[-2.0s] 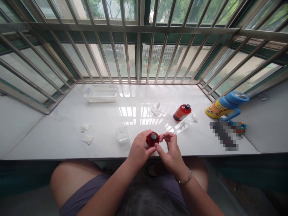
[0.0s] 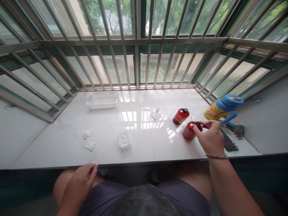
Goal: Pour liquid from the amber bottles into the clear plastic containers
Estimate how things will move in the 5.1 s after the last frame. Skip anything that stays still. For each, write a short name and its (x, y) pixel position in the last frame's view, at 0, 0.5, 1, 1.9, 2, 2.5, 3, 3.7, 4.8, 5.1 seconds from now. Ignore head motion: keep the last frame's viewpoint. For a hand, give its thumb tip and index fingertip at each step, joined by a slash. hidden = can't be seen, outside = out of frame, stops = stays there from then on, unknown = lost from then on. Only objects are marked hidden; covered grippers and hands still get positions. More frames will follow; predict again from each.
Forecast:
clear square plastic container: (124, 141) (124, 141) (124, 141) (124, 141) (123, 139) (138, 144) (142, 147) (141, 148) (140, 146) (139, 147)
white pump dispenser top: hidden hidden (197, 120) (197, 129) (180, 135) (150, 147) (144, 146) (141, 147) (141, 145) (140, 145)
left hand: (97, 168)/(96, 166) (80, 172)/(61, 171) unknown
right hand: (193, 126)/(205, 124) (200, 121)/(206, 121) (192, 121)/(199, 120) (197, 135)/(216, 131) (181, 140)/(193, 133) (155, 151)/(155, 142) (148, 149)/(143, 141) (147, 153)/(149, 138) (143, 149)/(150, 135) (142, 146)/(146, 132)

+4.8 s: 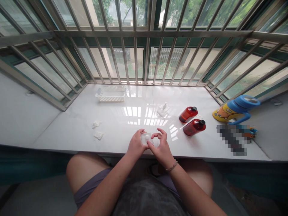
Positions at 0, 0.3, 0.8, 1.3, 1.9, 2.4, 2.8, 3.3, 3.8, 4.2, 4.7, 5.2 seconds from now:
amber bottle: (194, 127) (194, 127) (194, 127) (196, 128) (215, 128) (217, 126) stops
amber bottle: (188, 115) (188, 115) (188, 115) (188, 115) (188, 115) (188, 115) (188, 113) (171, 118) (155, 133) (155, 133) (154, 134) (158, 132)
clear square plastic container: (145, 139) (145, 140) (145, 139) (162, 132) (189, 126) (187, 128) (187, 128) (187, 128) (187, 128) (187, 128) (187, 127) (166, 113)
clear square plastic container: (163, 111) (163, 111) (163, 111) (163, 111) (163, 111) (163, 111) (159, 110) (122, 125) (122, 132) stops
white pump dispenser top: (148, 138) (147, 137) (148, 138) (163, 130) (191, 123) (189, 125) (189, 125) (189, 125) (189, 125) (189, 125) (189, 125) (168, 110)
white pump dispenser top: (165, 106) (165, 106) (165, 106) (165, 106) (165, 106) (165, 106) (161, 105) (120, 122) (119, 128) stops
black bottle cap: (195, 109) (195, 109) (195, 109) (195, 109) (195, 109) (195, 109) (194, 106) (178, 112) (158, 129) stops
left hand: (150, 144)/(144, 131) (148, 143)/(144, 131) (144, 140)/(144, 131) (167, 138)/(160, 123) (193, 133)/(188, 120) (172, 113)/(165, 103) (163, 110)/(157, 101) (126, 128)/(121, 119) (136, 144)/(126, 130) (161, 141)/(155, 124) (159, 140)/(153, 127) (168, 139)/(162, 121)
right hand: (149, 142)/(157, 129) (148, 140)/(152, 126) (147, 139)/(148, 135) (194, 122)/(203, 115) (217, 123)/(220, 116) (199, 111)/(200, 106) (191, 108)/(192, 105) (176, 114)/(177, 111) (159, 132)/(156, 130) (189, 129)/(194, 124) (183, 129)/(195, 121) (167, 116)/(172, 108)

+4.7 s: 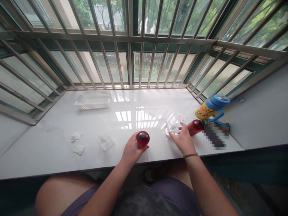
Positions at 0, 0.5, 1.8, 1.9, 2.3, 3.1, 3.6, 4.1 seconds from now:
amber bottle: (195, 127) (195, 127) (167, 112) stops
amber bottle: (142, 140) (145, 138) (140, 145) stops
clear square plastic container: (174, 129) (153, 117) (151, 116) stops
white pump dispenser top: (176, 127) (155, 114) (151, 113) stops
black bottle cap: (144, 136) (144, 137) (139, 143) stops
left hand: (147, 146)/(140, 133) (155, 145)/(148, 127) (145, 148)/(143, 136) (145, 148)/(142, 136) (146, 148)/(138, 134) stops
right hand: (170, 131)/(181, 122) (154, 119)/(159, 111) (170, 106)/(170, 104) (169, 105)/(169, 103) (137, 147)/(139, 139) (140, 150)/(144, 138) (139, 152)/(145, 136) (139, 153)/(144, 136)

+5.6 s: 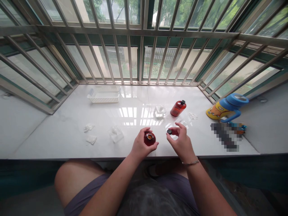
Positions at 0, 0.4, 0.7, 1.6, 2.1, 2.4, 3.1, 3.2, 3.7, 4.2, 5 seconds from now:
clear square plastic container: (117, 135) (117, 135) (117, 135) (130, 154) (145, 171) (146, 175) (146, 175) (146, 173) (144, 166) stops
white pump dispenser top: (114, 131) (114, 131) (114, 131) (131, 158) (152, 174) (152, 175) (150, 176) (151, 176) (149, 167) (152, 167) (153, 165)
black bottle cap: (170, 131) (183, 139) (182, 136) stops
left hand: (157, 144)/(149, 129) (158, 152)/(142, 126) (127, 141)/(114, 130) (134, 159)/(126, 143) (147, 176)/(145, 159) (148, 184)/(147, 162) (150, 185)/(148, 161) (149, 182)/(148, 160) (146, 174)/(144, 155) (145, 173)/(146, 155) (147, 176)/(147, 155)
right hand: (167, 134)/(175, 124) (179, 140)/(181, 139) (179, 137)/(179, 136) (155, 169)/(156, 154) (143, 180)/(153, 156) (145, 186)/(153, 162) (154, 186)/(151, 161) (154, 183)/(151, 159) (154, 175)/(153, 151) (152, 173)/(155, 151) (154, 175)/(156, 152)

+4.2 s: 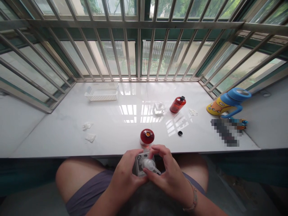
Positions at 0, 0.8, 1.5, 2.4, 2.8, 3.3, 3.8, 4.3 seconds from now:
clear square plastic container: (143, 164) (143, 165) (142, 163) (142, 162) (139, 157) (127, 150) (126, 150) (130, 149)
white pump dispenser top: (149, 164) (150, 162) (148, 161) (155, 159) (178, 142) (202, 117) (194, 114) (194, 115)
left hand: (143, 170)/(143, 152) (145, 173)/(145, 152) (144, 170)/(143, 150) (146, 171)/(142, 149) (142, 164)/(136, 145) (131, 154)/(123, 140) (129, 155)/(122, 141) (133, 155)/(126, 140)
right hand: (150, 170)/(152, 149) (151, 172)/(153, 149) (151, 167)/(153, 145) (155, 166)/(164, 143) (180, 144)/(187, 127) (200, 118)/(211, 113) (195, 115)/(202, 111) (181, 130)/(185, 125)

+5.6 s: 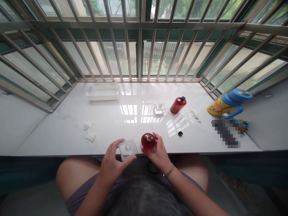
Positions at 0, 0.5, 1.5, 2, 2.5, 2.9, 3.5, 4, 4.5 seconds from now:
amber bottle: (148, 142) (148, 143) (153, 143) (153, 143) (154, 141) stops
clear square plastic container: (128, 149) (127, 151) (135, 156) (136, 155) stops
left hand: (132, 155)/(123, 141) (131, 156)/(122, 142) (141, 163)/(132, 145) (141, 162)/(133, 144) (141, 161)/(133, 144) stops
right hand: (143, 150)/(153, 133) (144, 152)/(148, 132) (154, 144)/(154, 133) (154, 143)/(150, 135) (155, 143)/(148, 135) stops

